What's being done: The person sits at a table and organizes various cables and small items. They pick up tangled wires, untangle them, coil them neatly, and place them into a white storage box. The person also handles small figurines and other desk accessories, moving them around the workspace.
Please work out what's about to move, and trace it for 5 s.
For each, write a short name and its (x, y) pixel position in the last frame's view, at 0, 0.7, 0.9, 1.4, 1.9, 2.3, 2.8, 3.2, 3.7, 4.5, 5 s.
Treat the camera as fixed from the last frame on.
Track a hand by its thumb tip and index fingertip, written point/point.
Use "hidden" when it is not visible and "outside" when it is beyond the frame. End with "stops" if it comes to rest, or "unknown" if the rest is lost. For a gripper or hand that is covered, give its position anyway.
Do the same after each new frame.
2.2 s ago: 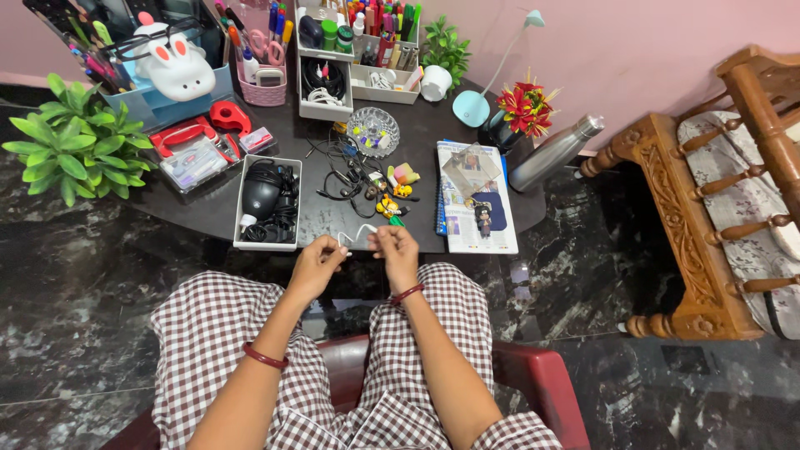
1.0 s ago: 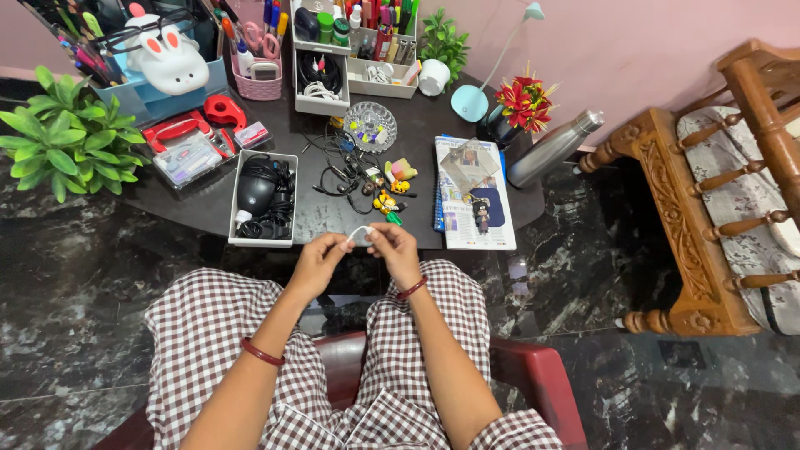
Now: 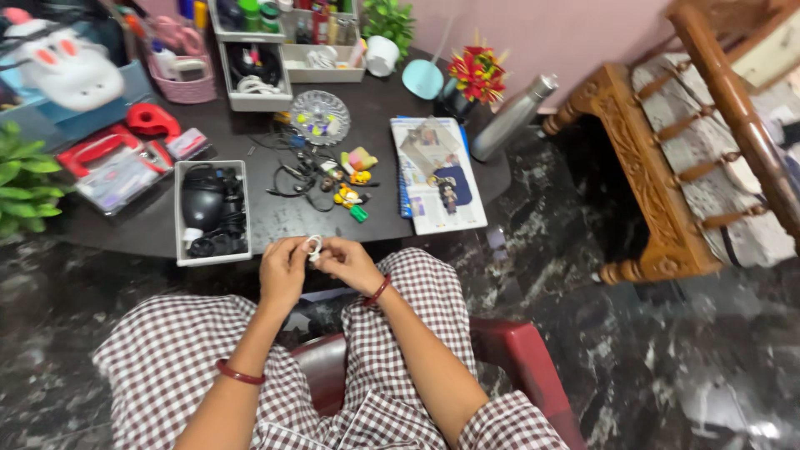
short white cable: (314, 247) (315, 247) (313, 249) (304, 252) (309, 251) (324, 229) (352, 117) (312, 50) (309, 67) (323, 61) (323, 61)
black USB cable: (310, 165) (310, 165) (310, 165) (310, 165) (310, 165) (310, 165) (310, 165) (310, 165) (310, 165) (310, 161) (334, 138)
left hand: (306, 243)/(309, 241) (313, 235)/(313, 235) (314, 232)/(314, 234) (305, 225)/(306, 226) (303, 226)/(306, 227) (291, 218)/(304, 213) (294, 198)/(304, 192) (303, 191)/(313, 186) (300, 188)/(311, 185) (292, 200)/(298, 197) (290, 203)/(294, 198)
right hand: (319, 263)/(315, 251) (334, 231)/(327, 234) (333, 230)/(325, 233) (315, 253)/(309, 259) (319, 233)/(313, 221) (336, 215)/(333, 204) (340, 103)/(341, 99) (295, 34)/(299, 28) (295, 49)/(290, 40) (294, 132)/(300, 122) (323, 83)/(325, 81)

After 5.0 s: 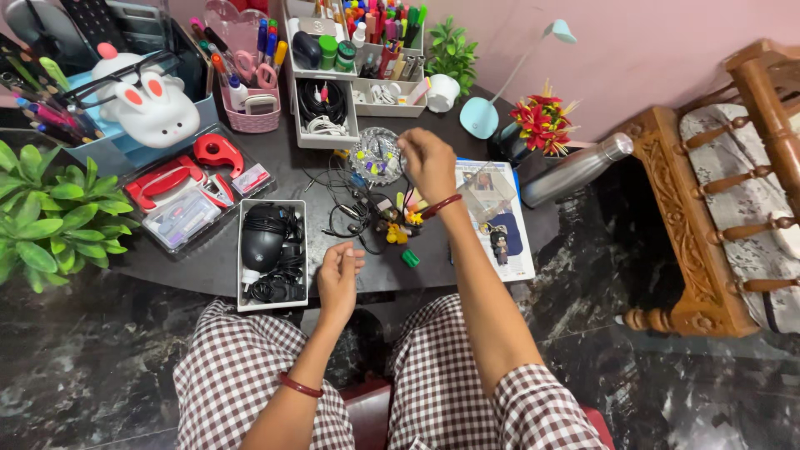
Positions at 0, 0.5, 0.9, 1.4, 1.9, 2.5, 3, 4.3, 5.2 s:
black USB cable: (398, 188) (418, 125) (431, 236) (371, 291) (365, 295) (383, 291) (376, 320) (342, 309) (377, 317)
left hand: (350, 252)/(352, 246) (351, 258)/(345, 242) (402, 313)/(407, 287) (365, 331)/(372, 330) (346, 330)/(352, 339) (357, 361)/(346, 364) (360, 333)/(378, 342) (329, 327)/(337, 310) (374, 347)/(386, 342)
right hand: (402, 142)/(404, 140) (460, 142)/(454, 138) (482, 233)/(470, 229) (378, 337)/(373, 329) (391, 317)/(380, 320) (413, 325)/(402, 318) (392, 342)/(390, 334) (369, 338)/(368, 331) (390, 324)/(384, 325)

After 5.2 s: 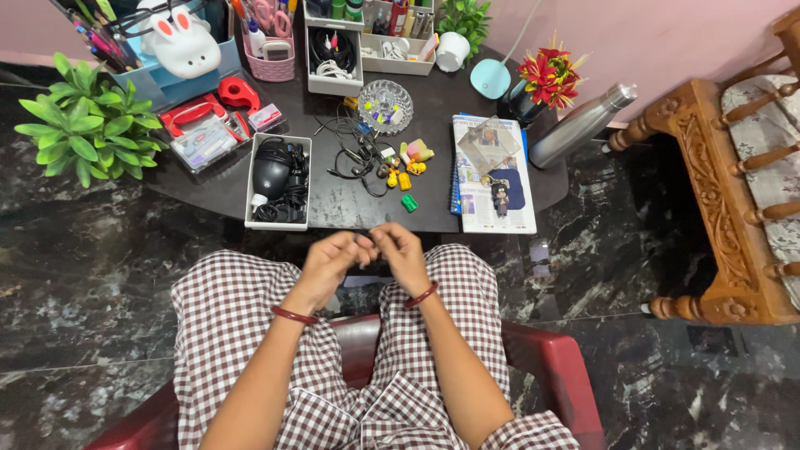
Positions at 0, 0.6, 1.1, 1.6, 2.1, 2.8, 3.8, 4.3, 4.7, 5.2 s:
black USB cable: (370, 241) (340, 235) (369, 239) (333, 228) (341, 229) (379, 250) (345, 228) (352, 235) (394, 260) (313, 231)
left hand: (356, 246)/(369, 246) (337, 236)/(341, 224) (360, 246)/(371, 250) (329, 227)/(333, 209) (326, 222)/(326, 206) (356, 272)/(372, 275) (316, 225)/(329, 222) (333, 236)/(344, 235) (367, 278)/(376, 291) (296, 217)/(306, 203)
right hand: (376, 235)/(371, 237) (361, 250)/(358, 246) (381, 232)/(379, 236) (352, 259)/(349, 249) (346, 277)/(347, 272) (412, 214)/(406, 216) (378, 238)/(367, 238) (400, 243)/(405, 250) (444, 210)/(436, 224) (344, 286)/(350, 281)

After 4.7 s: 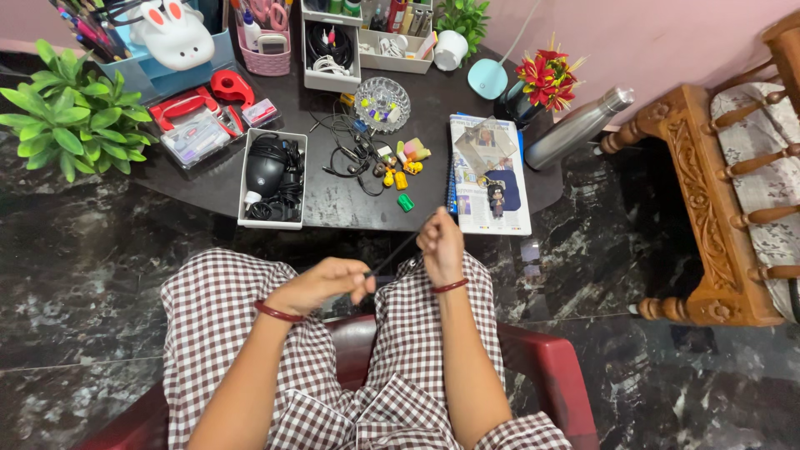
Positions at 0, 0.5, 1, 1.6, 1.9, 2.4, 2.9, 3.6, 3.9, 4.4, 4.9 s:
black USB cable: (390, 260) (308, 229) (372, 252) (320, 226) (326, 224) (359, 252) (371, 243) (355, 244) (358, 241) (345, 247) (358, 245)
left hand: (363, 278)/(372, 291) (291, 215)/(301, 201) (362, 261)/(368, 256) (318, 222)/(327, 210) (335, 231)/(334, 220) (350, 248)/(342, 256) (363, 256)/(363, 268) (344, 235)/(349, 253) (348, 235)/(358, 250) (332, 223)/(342, 240) (349, 240)/(356, 235)
right hand: (440, 209)/(432, 223) (339, 285)/(345, 280) (390, 235)/(385, 236) (339, 259)/(333, 255) (342, 272)/(332, 263) (376, 246)/(362, 246) (384, 229)/(376, 238) (364, 249)/(354, 236) (360, 246)/(355, 238) (350, 252)/(349, 244) (372, 244)/(373, 234)

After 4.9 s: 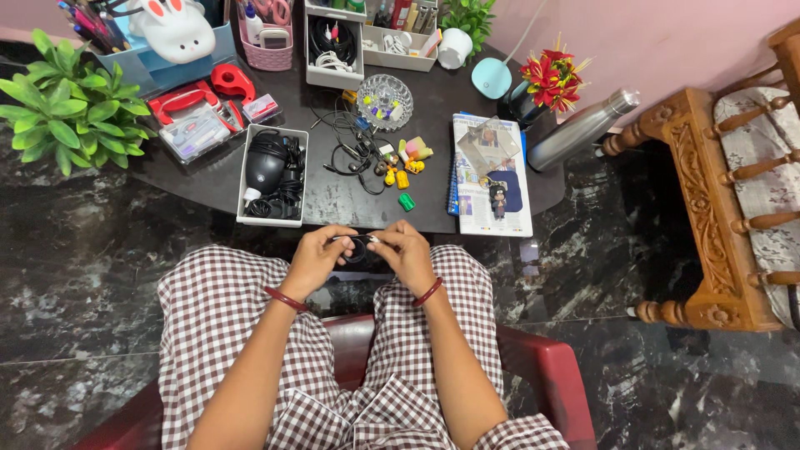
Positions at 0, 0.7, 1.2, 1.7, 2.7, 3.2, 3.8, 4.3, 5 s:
black USB cable: (358, 246) (362, 244) (354, 237) (356, 238) (354, 228) (353, 230) (352, 231) (355, 232) (372, 236)
left hand: (349, 240)/(356, 235) (354, 239)/(358, 229) (349, 234)/(349, 222) (347, 233)/(349, 220) (345, 232)/(345, 220) (345, 233)/(347, 224) (348, 236)/(348, 231) (347, 238)/(347, 235) (360, 237)/(368, 230)

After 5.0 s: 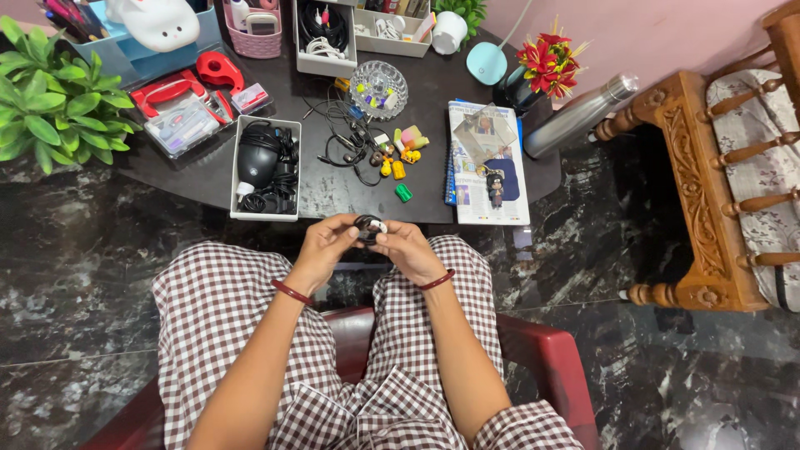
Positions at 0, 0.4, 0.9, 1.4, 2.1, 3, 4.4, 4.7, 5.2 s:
black USB cable: (369, 229) (370, 223) (372, 202) (393, 107) outside stops
thin black audio cable: (325, 108) (325, 108) (325, 108) (325, 108) (325, 108) (325, 108) (356, 82) (400, 18) (383, 168)
left hand: (357, 230)/(365, 222) (357, 225)/(363, 214) (357, 203)/(366, 193) (350, 167)/(362, 160) (359, 157)/(376, 155) (360, 155)/(374, 154) (339, 167)/(348, 171) (339, 167)/(347, 164) (318, 165)/(343, 170)
right hand: (380, 236)/(371, 230) (377, 233)/(371, 222) (380, 211)/(381, 197) (398, 115)/(400, 106) outside (366, 2)/outside (426, 29)/(418, 40) outside (441, 172)/(437, 174)

